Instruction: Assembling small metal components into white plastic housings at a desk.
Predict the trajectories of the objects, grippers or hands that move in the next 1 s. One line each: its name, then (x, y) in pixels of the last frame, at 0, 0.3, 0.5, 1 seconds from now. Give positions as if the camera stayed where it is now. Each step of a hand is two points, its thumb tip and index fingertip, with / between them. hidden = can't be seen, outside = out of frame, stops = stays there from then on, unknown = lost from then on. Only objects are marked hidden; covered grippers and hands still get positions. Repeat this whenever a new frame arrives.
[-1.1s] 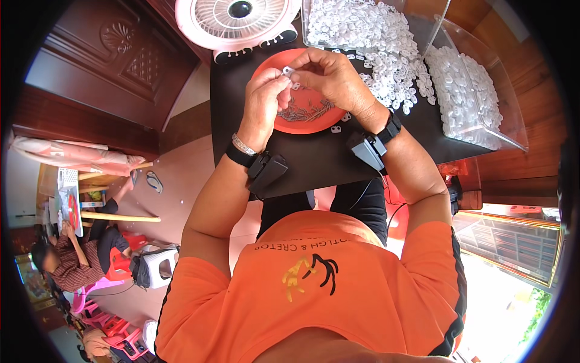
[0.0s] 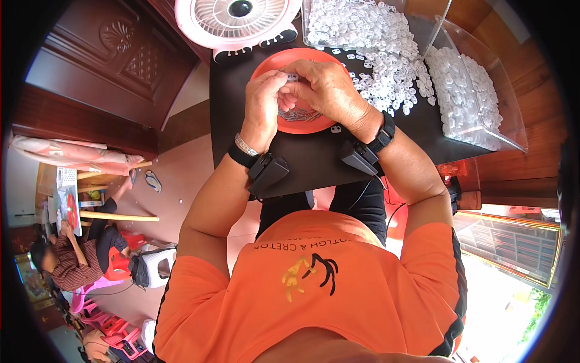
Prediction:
right hand: (288, 88)/(288, 77) (291, 85)/(293, 78) (287, 89)/(285, 78) (471, 31)/(482, 24)

